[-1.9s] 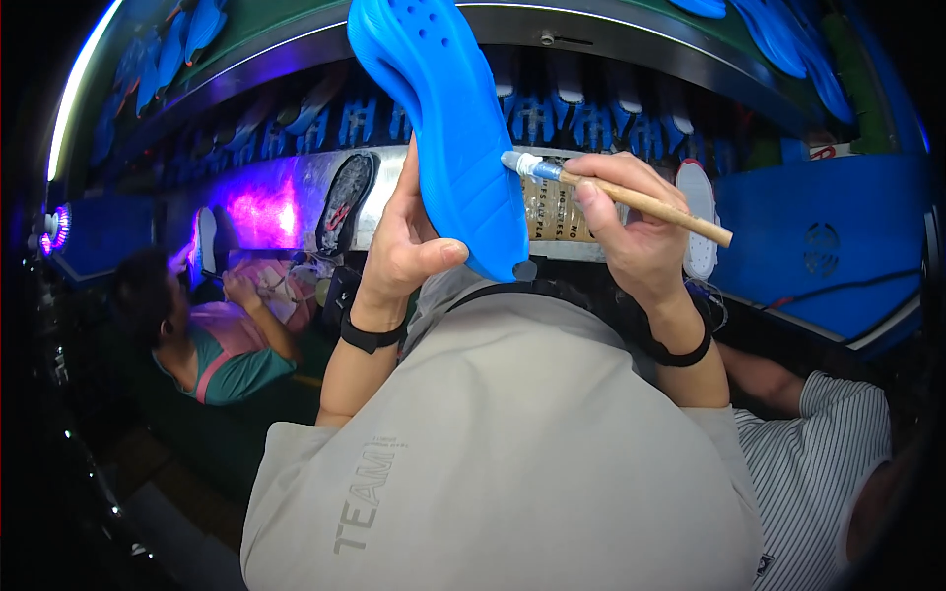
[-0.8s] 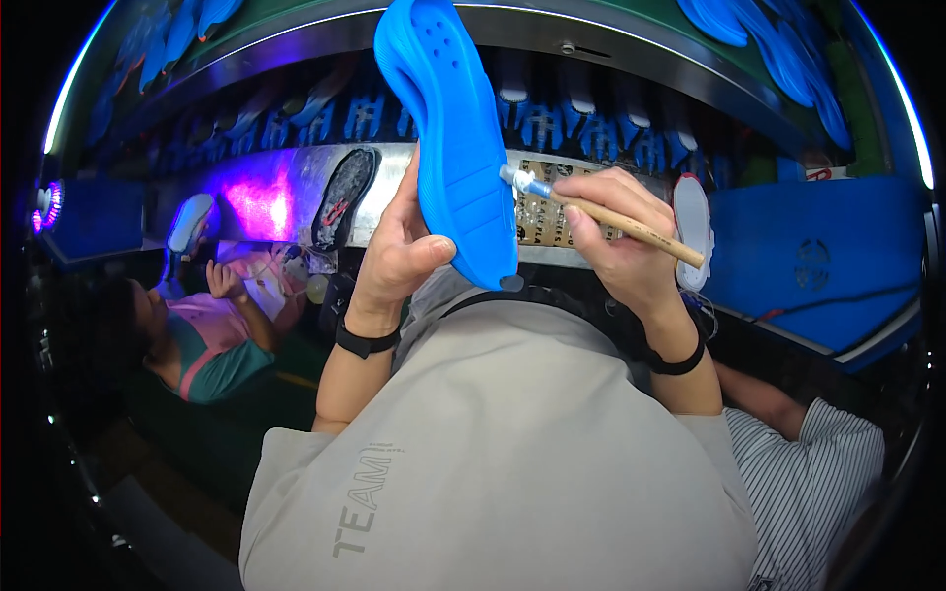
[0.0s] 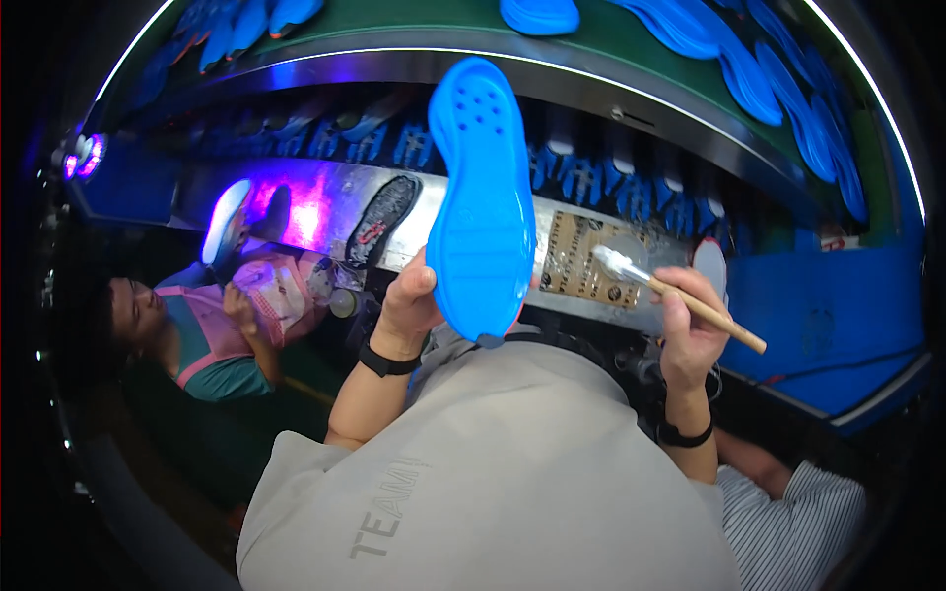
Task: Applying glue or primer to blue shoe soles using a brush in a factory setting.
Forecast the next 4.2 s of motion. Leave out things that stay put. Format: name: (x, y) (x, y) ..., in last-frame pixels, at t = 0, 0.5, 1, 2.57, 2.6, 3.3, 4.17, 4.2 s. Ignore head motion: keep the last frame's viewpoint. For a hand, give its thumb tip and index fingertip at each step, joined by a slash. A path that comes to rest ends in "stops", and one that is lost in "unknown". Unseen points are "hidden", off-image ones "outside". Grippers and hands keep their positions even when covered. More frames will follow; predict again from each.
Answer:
wooden-handled glue brush: (680, 297) (687, 304) (683, 292) (675, 237) (675, 237) (687, 210) (680, 319) (680, 323)
blue shoe sole: (296, 12) (296, 12) outside (543, 263) (546, 264) (551, 250) (536, 257) (535, 257)
left hand: (426, 273)/(508, 209) outside (286, 18)/(289, 27) (529, 297)/(543, 224) (531, 297)/(544, 224) (537, 280)/(557, 214) (528, 300)/(543, 218) (528, 300)/(543, 218)
right hand: (665, 295)/(660, 274) (673, 298)/(672, 280) (665, 279)/(664, 275) (656, 233)/(650, 216) (655, 233)/(649, 217) (663, 204)/(657, 193) (649, 313)/(648, 306) (648, 316)/(647, 310)

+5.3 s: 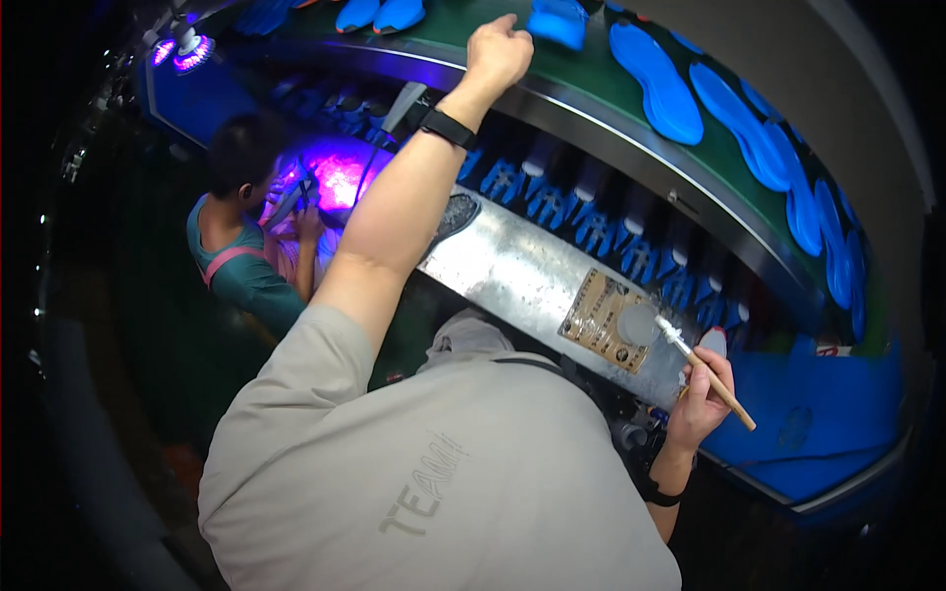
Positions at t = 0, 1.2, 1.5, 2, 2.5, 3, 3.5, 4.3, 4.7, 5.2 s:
wooden-handled glue brush: (705, 372) (657, 340) (650, 335) (679, 340) (682, 339) (682, 284) (675, 298) (663, 339) (655, 361) (660, 375)
blue shoe sole: (399, 15) (458, 27) (474, 32) (456, 64) (486, 106) (574, 237) (598, 264) (592, 250) (573, 240) (566, 231)
left hand: (521, 36)/(512, 18) (461, 5)/outside (465, 56)/(469, 46) (422, 75)/(458, 84) (477, 149)/(505, 114) (569, 310)/(573, 231) (587, 332)/(585, 252) (581, 316)/(588, 242) (562, 314)/(569, 231) (555, 319)/(566, 236)
right hand: (697, 368)/(698, 352) (656, 340)/(656, 340) (654, 330)/(651, 333) (670, 334)/(670, 332) (673, 332)/(672, 330) (667, 276)/(664, 263) (659, 284)/(659, 272) (644, 322)/(647, 315) (633, 344)/(636, 338) (635, 365)/(634, 356)

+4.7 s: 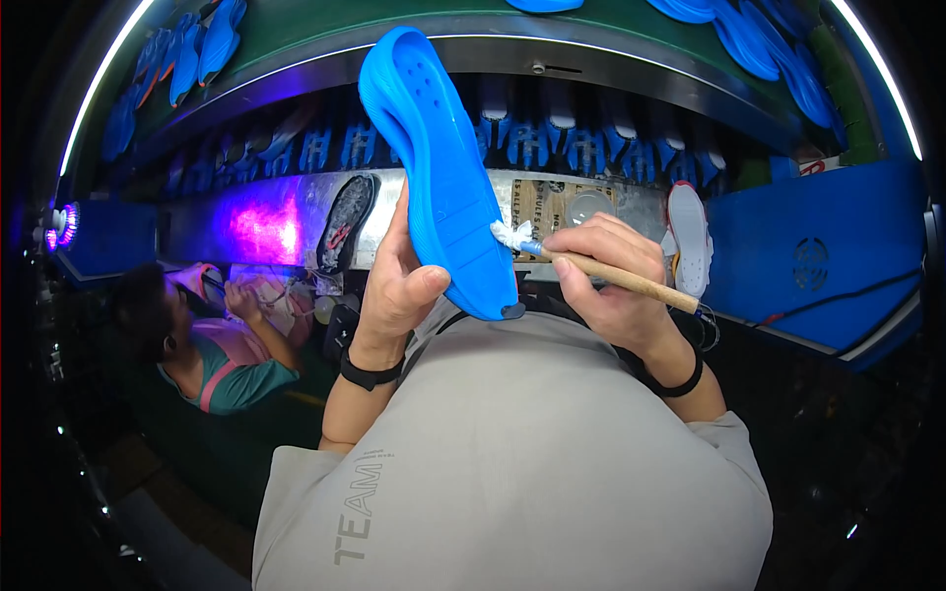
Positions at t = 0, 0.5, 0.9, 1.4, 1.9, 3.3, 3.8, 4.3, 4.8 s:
wooden-handled glue brush: (596, 269) (607, 284) (591, 267) (654, 245) (635, 246) (630, 216) (590, 178) (581, 221) (604, 167)
blue shoe sole: (442, 177) (427, 174) (425, 163) (370, 93) hidden hidden hidden hidden hidden
blue shoe sole: (220, 38) (220, 38) (220, 38) (220, 38) (220, 36) (429, 240) (457, 225) (454, 225) (470, 230)
left hand: (445, 274)/(441, 169) (437, 284)/(438, 176) (435, 273)/(423, 158) (288, 140)/(403, 81) (218, 55)/(197, 77) (406, 263)/(428, 204) (443, 259)/(456, 193) (440, 256)/(455, 192) (451, 266)/(468, 197)
right hand: (561, 259)/(559, 253) (572, 284)/(565, 275) (559, 259)/(551, 245) (639, 245)/(631, 225) (614, 243)/(611, 229) (612, 213)/(611, 207) (561, 179)/(554, 161) (549, 218)/(542, 206) (574, 160)/(567, 146)

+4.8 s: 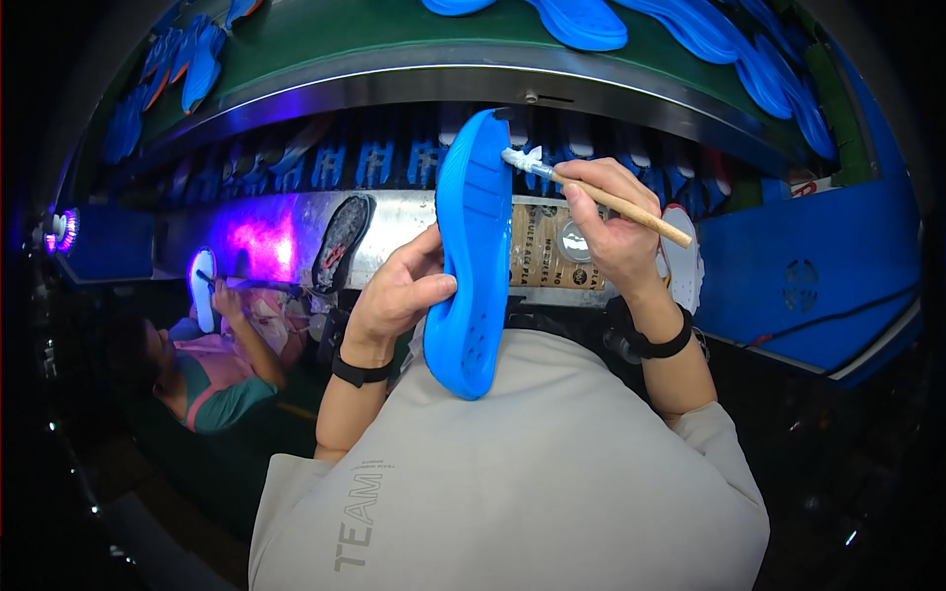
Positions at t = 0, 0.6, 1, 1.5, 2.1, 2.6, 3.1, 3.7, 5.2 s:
wooden-handled glue brush: (597, 195) (600, 264) (609, 287) (658, 267) (653, 251) (608, 237) (596, 236) (580, 240) (540, 278)
blue shoe sole: (471, 251) (462, 237) (464, 233) (418, 199) hidden hidden hidden hidden hidden
blue shoe sole: (201, 68) (201, 68) (201, 68) (201, 68) (206, 83) (208, 90) (345, 283) (412, 250) (409, 251)
left hand: (452, 284)/(472, 220) (449, 273)/(461, 199) (452, 264)/(461, 196) (384, 198)/(431, 155) (239, 55)/(211, 55) (184, 134)/(187, 128) (250, 209)/(272, 186) (393, 286)/(412, 230) (381, 293)/(412, 227)
right hand: (569, 189)/(563, 175) (567, 267)/(556, 258) (573, 289)/(569, 286) (645, 268)/(634, 252) (644, 248)/(636, 236) (595, 237)/(593, 230) (588, 236)/(589, 235) (560, 237)/(556, 224) (509, 283)/(495, 273)

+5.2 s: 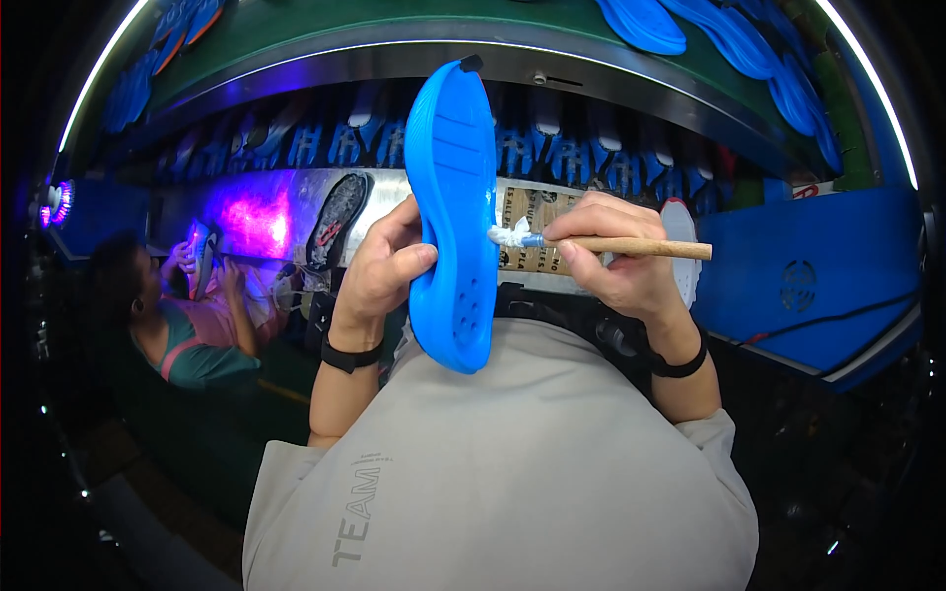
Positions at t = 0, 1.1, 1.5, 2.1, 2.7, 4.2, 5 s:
wooden-handled glue brush: (600, 244) (606, 186) (643, 208) (654, 229) (631, 228) (607, 192) (566, 191)
blue shoe sole: (454, 214) (471, 209) (325, 34) hidden hidden hidden hidden
blue shoe sole: (204, 18) (204, 18) (204, 18) hidden hidden (328, 117) (406, 160)
left hand: (429, 253)/(456, 191) (446, 247)/(470, 189) (288, 39)/(331, 20) outside (247, 43)/(243, 35) (380, 223)/(403, 149) (448, 280)/(449, 176)
right hand: (568, 248)/(555, 237) (575, 180)/(569, 166) (621, 204)/(614, 188) (637, 222)/(635, 212) (616, 222)/(616, 222) (587, 192)/(582, 179) (531, 189)/(525, 178)

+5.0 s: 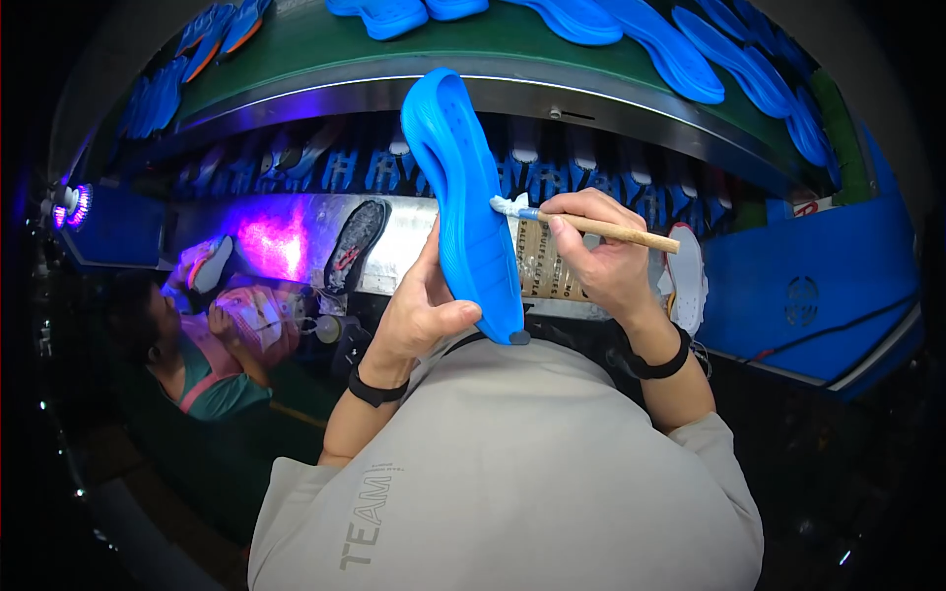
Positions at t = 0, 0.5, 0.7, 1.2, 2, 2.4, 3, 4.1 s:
wooden-handled glue brush: (585, 225) (599, 267) (604, 279) (648, 248) (649, 256) (625, 247) (613, 251) (559, 186)
blue shoe sole: (466, 207) (461, 196) (462, 188) (428, 168) hidden hidden hidden hidden
blue shoe sole: (244, 27) (244, 27) (244, 27) (244, 27) (255, 51) (260, 61) (271, 79) (439, 206)
left hand: (484, 308)/(475, 209) (467, 299)/(457, 202) (469, 298)/(462, 198) (428, 279)/(462, 203) (261, 35)/(284, 22) (256, 76)/(254, 67) (225, 128)/(261, 107) (451, 301)/(439, 204)
right hand: (554, 223)/(549, 213) (568, 270)/(560, 262) (571, 280)/(566, 276) (626, 246)/(618, 234) (633, 249)/(629, 246) (609, 245)/(609, 245) (607, 250)/(608, 253) (525, 186)/(519, 174)

